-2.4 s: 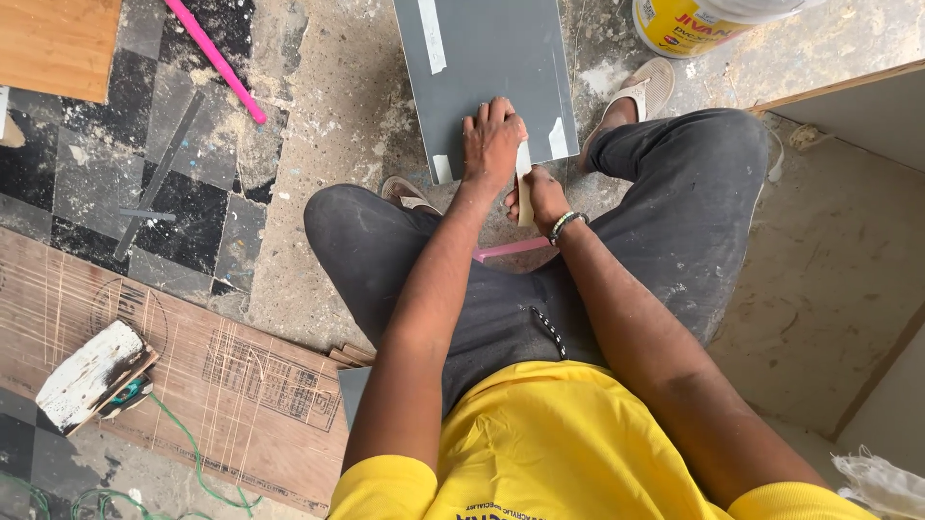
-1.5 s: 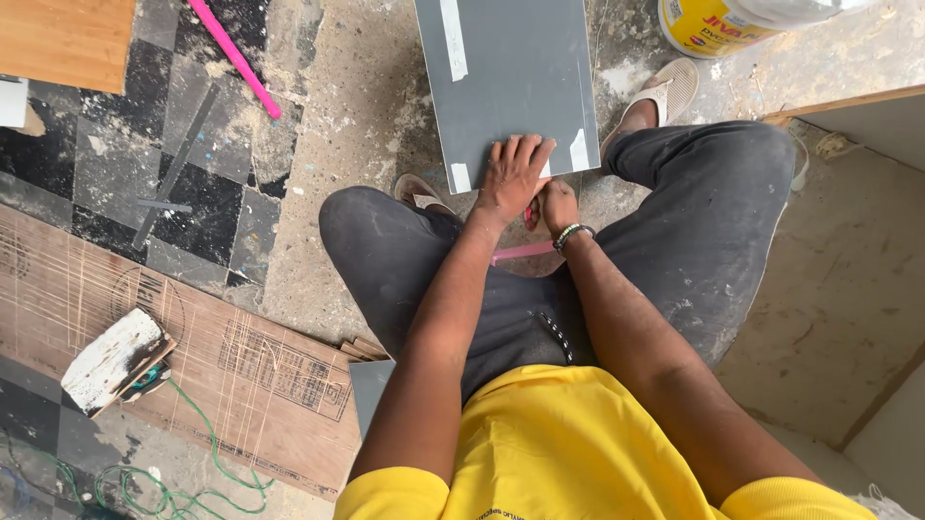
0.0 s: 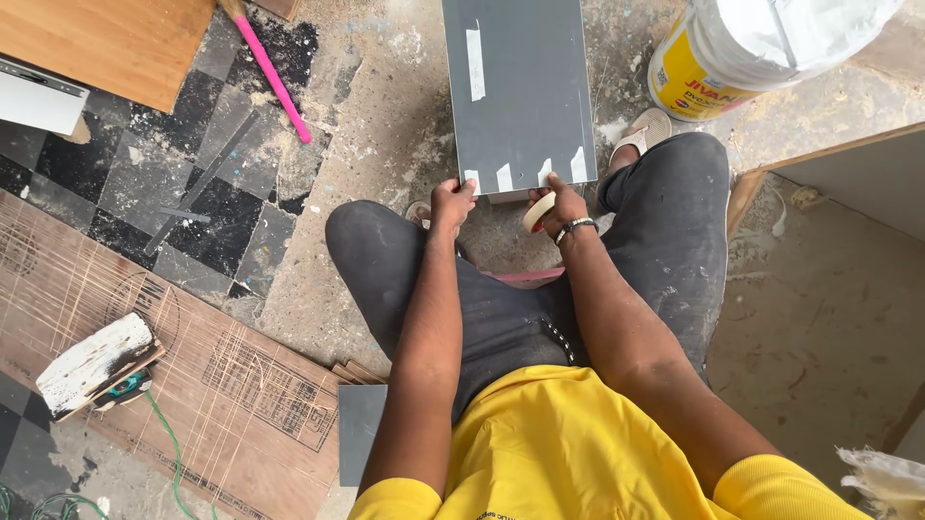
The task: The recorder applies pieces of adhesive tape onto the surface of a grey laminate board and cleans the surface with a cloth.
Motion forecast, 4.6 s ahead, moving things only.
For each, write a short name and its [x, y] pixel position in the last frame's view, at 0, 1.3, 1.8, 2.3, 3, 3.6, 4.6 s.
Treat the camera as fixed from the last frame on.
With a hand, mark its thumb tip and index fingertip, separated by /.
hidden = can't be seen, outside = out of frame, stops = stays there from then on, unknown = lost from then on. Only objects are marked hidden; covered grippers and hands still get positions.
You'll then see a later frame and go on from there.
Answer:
grey laminate board: [519, 72] [518, 97] [518, 100] [524, 92] [504, 66] stops
masking tape roll with red core: [539, 212] hidden hidden [682, 80] [682, 92] [643, 127] [653, 107]
left hand: [473, 178]/[474, 178] [448, 121]/[451, 120] [474, 187]/[471, 176] [495, 187]/[489, 179] [535, 231]/[536, 230] [446, 196]/[437, 190] [408, 149]/[367, 142]
right hand: [551, 173]/[545, 181] [647, 149]/[634, 154] [638, 68]/[638, 89] [651, 65]/[649, 74] [660, 87]/[653, 81] [655, 90]/[650, 88] [652, 102]/[646, 96]

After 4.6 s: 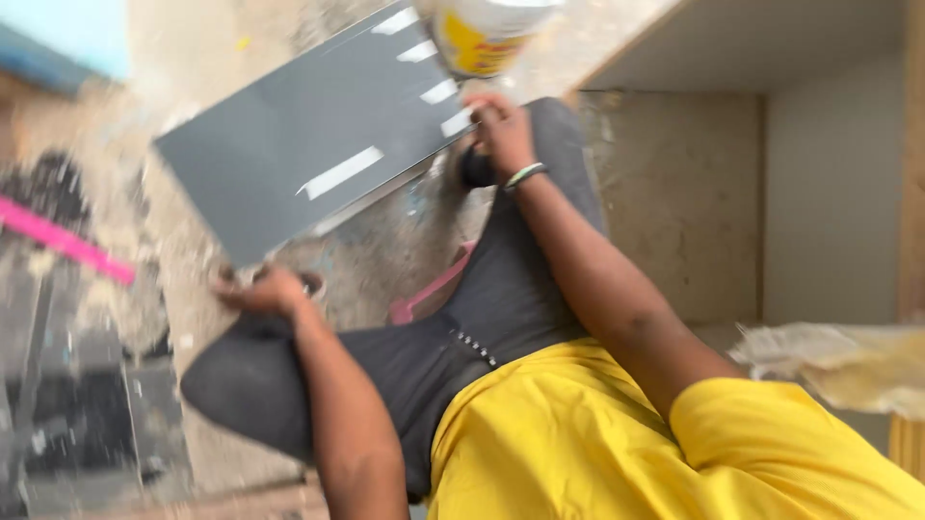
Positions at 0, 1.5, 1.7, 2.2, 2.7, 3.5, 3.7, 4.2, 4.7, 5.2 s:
masking tape roll with red core: [478, 110] [395, 214] [421, 182] [467, 80] [461, 86] [457, 82] stops
white cloth rag: hidden [402, 285] [377, 252] [321, 241] [325, 232] [352, 249] [336, 239] [378, 222] [385, 246] [340, 240]
left hand: [261, 254]/[211, 272] [374, 253]/[352, 245] [332, 251]/[331, 249] [283, 234]/[273, 260] [296, 233]/[281, 255] [315, 246]/[282, 272] [285, 246]/[270, 267] [353, 213]/[335, 221] [322, 221]/[339, 238] [288, 233]/[299, 248]
right hand: [476, 105]/[467, 102] [402, 246]/[399, 238] [390, 172]/[391, 175] [423, 133]/[423, 84] [420, 137]/[419, 86] [422, 139]/[414, 88] [422, 140]/[415, 88] [423, 150]/[416, 84] [420, 147]/[410, 94] [420, 149]/[409, 94]

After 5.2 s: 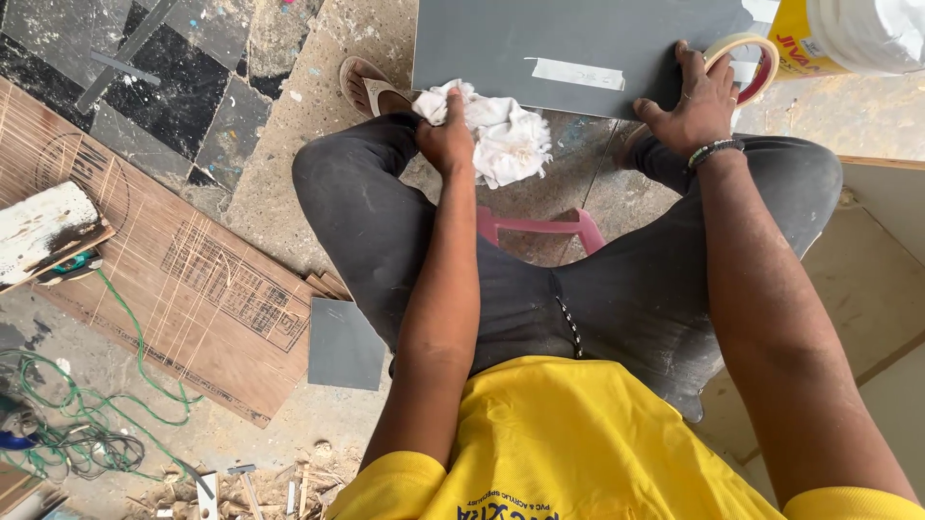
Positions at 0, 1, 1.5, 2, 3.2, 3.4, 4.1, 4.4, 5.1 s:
masking tape roll with red core: [741, 69] [747, 62] [734, 60] [728, 66] [729, 64] [719, 64] hidden hidden outside
white cloth rag: [491, 133] [532, 138] [425, 122] [533, 148] [427, 142] [463, 157] outside hidden hidden
left hand: [455, 90]/[449, 110] [502, 92]/[498, 103] [374, 89]/[372, 91] [512, 93]/[499, 87] [403, 90]/[384, 97] [451, 100]/[437, 100] [489, 90]/[509, 89] [524, 89]/[524, 91] [498, 124]/[482, 115]
right hand: [641, 108]/[684, 43] [651, 103]/[688, 37] [641, 100]/[679, 37] [650, 99]/[675, 50] [652, 89]/[665, 55] [662, 79]/[670, 57] outside outside outside

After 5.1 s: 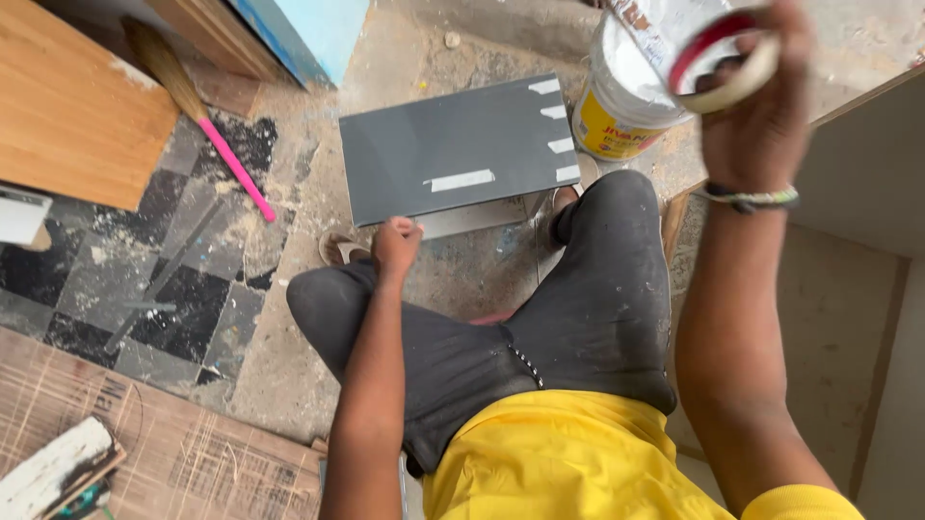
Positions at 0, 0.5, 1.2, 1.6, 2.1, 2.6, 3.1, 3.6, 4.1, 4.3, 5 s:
grey laminate board: [458, 147] [458, 147] [469, 131] [462, 131] [471, 137] [476, 146] [490, 142] [480, 146] stops
masking tape roll with red core: [724, 61] [615, 175] [590, 189] [583, 176] [611, 166] [620, 164] [547, 253] [467, 250] [477, 266] stops
left hand: [421, 227]/[410, 226] [379, 219]/[347, 190] [380, 209]/[364, 191] [382, 219]/[366, 202] [390, 234]/[370, 216] [400, 237]/[394, 226] [396, 232]/[403, 237] [464, 257]/[450, 229] [473, 270]/[473, 254] [476, 277]/[473, 260] [473, 280]/[470, 272]
right hand: [756, 56]/[726, 41] [625, 136]/[619, 135] [583, 155]/[584, 154] [581, 153]/[583, 149] [595, 157]/[609, 149] [591, 167]/[586, 161] [516, 242]/[511, 242] [479, 280]/[461, 224] [483, 290]/[473, 243] [473, 290]/[459, 255] [471, 294]/[470, 252]

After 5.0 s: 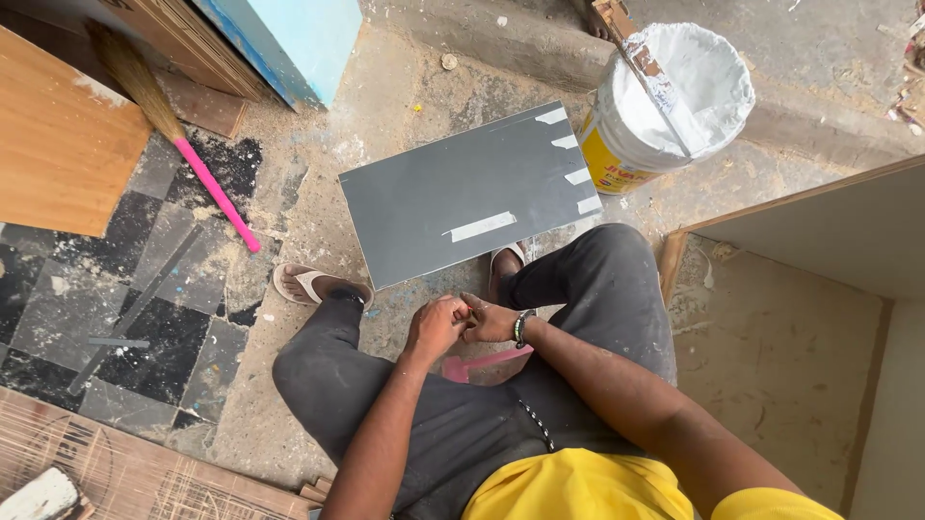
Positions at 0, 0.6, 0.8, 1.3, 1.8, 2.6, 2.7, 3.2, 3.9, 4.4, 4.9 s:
masking tape roll with red core: [467, 313] [465, 306] [474, 301] [462, 300] [437, 310] [425, 307] [428, 306] [434, 311] [426, 308] [411, 315] [483, 311]
left hand: [465, 324]/[463, 316] [466, 312]/[463, 307] [464, 311]/[462, 310] [458, 293]/[451, 290] [428, 282]/[426, 282] [414, 262]/[408, 260] [413, 258]/[386, 236] [421, 266]/[386, 262] [416, 285]/[406, 257] [398, 283]/[398, 258] [394, 267]/[387, 247]
right hand: [463, 337]/[460, 290] [460, 328]/[464, 281] [461, 334]/[464, 281] [457, 325]/[452, 276] [434, 316]/[436, 281] [427, 293]/[422, 307] [429, 291]/[423, 306] [432, 289]/[428, 305] [423, 289]/[417, 289] [415, 285]/[411, 294] [477, 287]/[469, 297]

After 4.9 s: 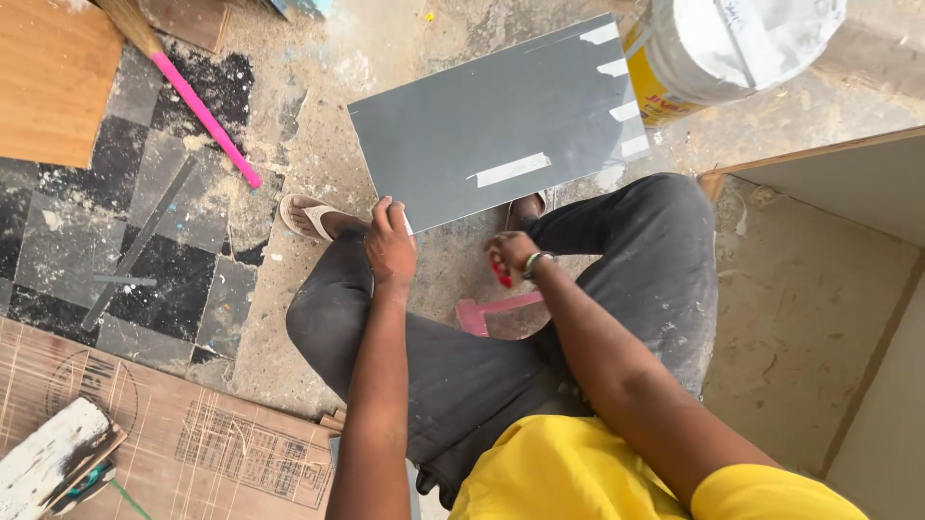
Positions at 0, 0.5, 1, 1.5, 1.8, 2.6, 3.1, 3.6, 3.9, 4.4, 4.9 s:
grey laminate board: [499, 123] [499, 123] [510, 124] [519, 140] [553, 143] stops
masking tape roll with red core: [500, 266] [523, 269] [533, 256] [533, 258] [528, 259] [509, 265] [496, 270] [490, 258] [494, 259] [477, 268] [533, 256]
left hand: [405, 226]/[398, 204] [416, 215]/[422, 216] [433, 209]/[430, 205] [415, 223]/[406, 221] [407, 237]/[396, 233] [508, 274]/[492, 254] [491, 233]/[485, 232] [491, 212]/[449, 185] [498, 234]/[481, 207] [482, 228]/[477, 203] [477, 231]/[451, 221]
right hand: [494, 241]/[485, 251] [506, 245]/[506, 252] [522, 248]/[520, 259] [520, 255]/[517, 259] [519, 260]/[515, 260] [500, 277]/[506, 232] [493, 254]/[490, 233] [490, 242]/[483, 240] [490, 233]/[483, 246] [484, 232]/[476, 238] [537, 228]/[524, 236]

